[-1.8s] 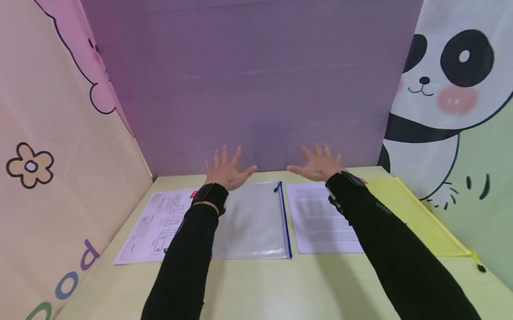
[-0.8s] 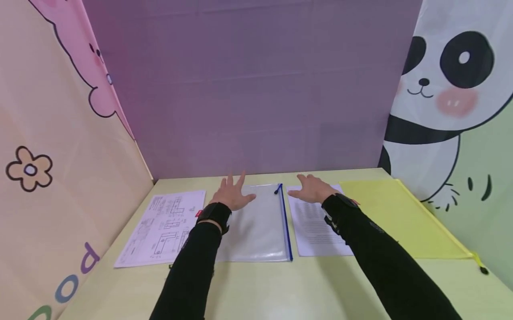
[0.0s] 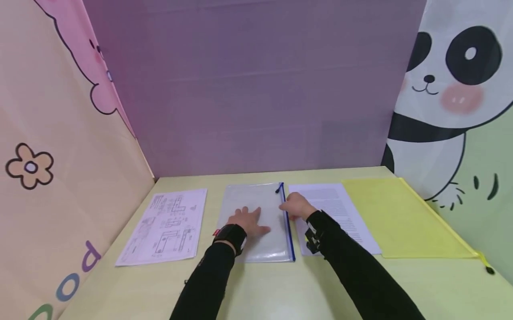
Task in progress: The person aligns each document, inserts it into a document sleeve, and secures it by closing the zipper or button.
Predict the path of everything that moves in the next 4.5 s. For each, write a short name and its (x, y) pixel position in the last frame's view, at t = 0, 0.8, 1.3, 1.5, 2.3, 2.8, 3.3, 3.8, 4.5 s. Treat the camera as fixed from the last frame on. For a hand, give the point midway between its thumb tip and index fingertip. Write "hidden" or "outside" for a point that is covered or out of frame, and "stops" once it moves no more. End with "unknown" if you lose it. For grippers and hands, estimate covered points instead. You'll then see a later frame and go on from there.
clear document sleeve with blue zipper: (254, 221) (254, 226) (255, 229) (256, 232) (256, 232) (256, 232) (255, 230) stops
left hand: (266, 219) (268, 220) (271, 226) (272, 228) (274, 228) (274, 227) (272, 225) stops
right hand: (284, 209) (283, 206) (289, 205) (292, 202) (286, 202) (302, 202) (339, 201) (351, 210) (349, 211)

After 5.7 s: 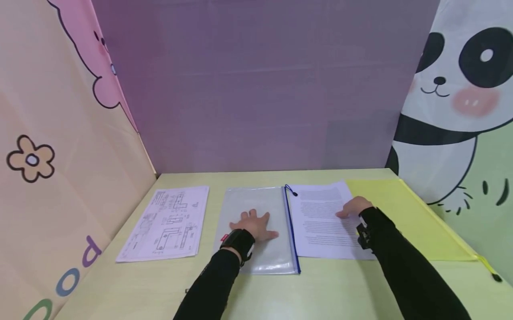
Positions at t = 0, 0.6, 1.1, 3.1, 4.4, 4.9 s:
white printed text document: (329, 220) (333, 218) (349, 219) (349, 217) (332, 192) (322, 207)
left hand: (274, 224) (275, 224) (273, 224) (285, 230) (280, 234) (279, 235)
right hand: (344, 213) (359, 208) (373, 210) (376, 210) (355, 190) (341, 202)

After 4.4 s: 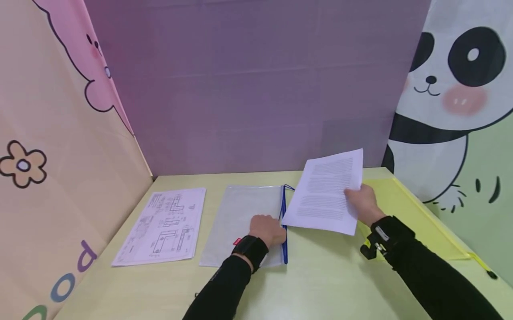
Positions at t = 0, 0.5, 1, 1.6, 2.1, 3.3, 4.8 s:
white printed text document: (327, 192) (318, 207) (317, 219) (320, 221) (320, 220) (299, 221) (293, 222)
right hand: (350, 190) (337, 202) (335, 209) (337, 210) (338, 211) (315, 212) (322, 227)

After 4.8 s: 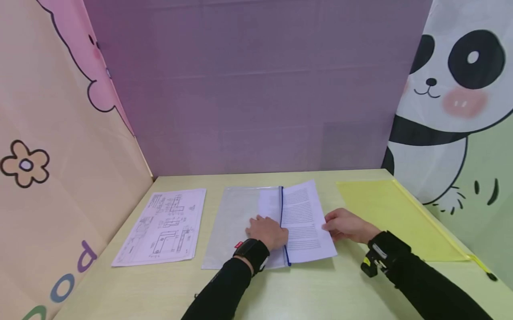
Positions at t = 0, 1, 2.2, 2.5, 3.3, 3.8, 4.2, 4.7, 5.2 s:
white printed text document: (293, 223) (282, 224) (268, 222) (262, 223) (261, 223) (255, 224) (250, 224) stops
right hand: (322, 228) (313, 230) (297, 231) (295, 231) (293, 229) (287, 230) (285, 230) (282, 227) (288, 228)

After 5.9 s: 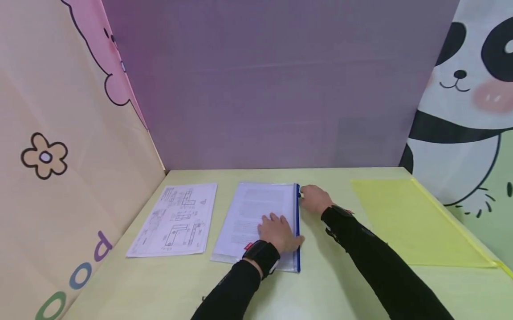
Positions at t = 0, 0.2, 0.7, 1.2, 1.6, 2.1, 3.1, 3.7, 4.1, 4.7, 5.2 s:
right hand: (304, 198) (301, 199) (302, 193) (304, 197) (304, 194) (302, 197) (302, 209) (302, 211) (302, 215) (303, 219) (302, 220)

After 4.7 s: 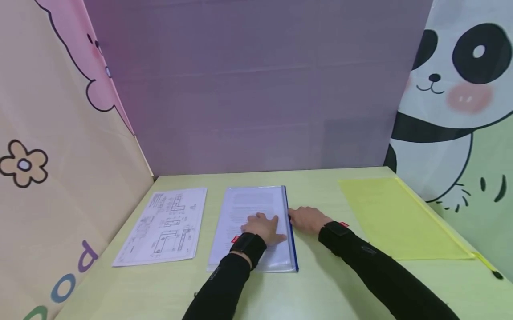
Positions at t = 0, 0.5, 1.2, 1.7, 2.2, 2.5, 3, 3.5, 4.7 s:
right hand: (293, 220) (292, 221) (293, 228) (293, 231) (294, 232) (294, 234) (295, 240) (297, 237) (297, 242)

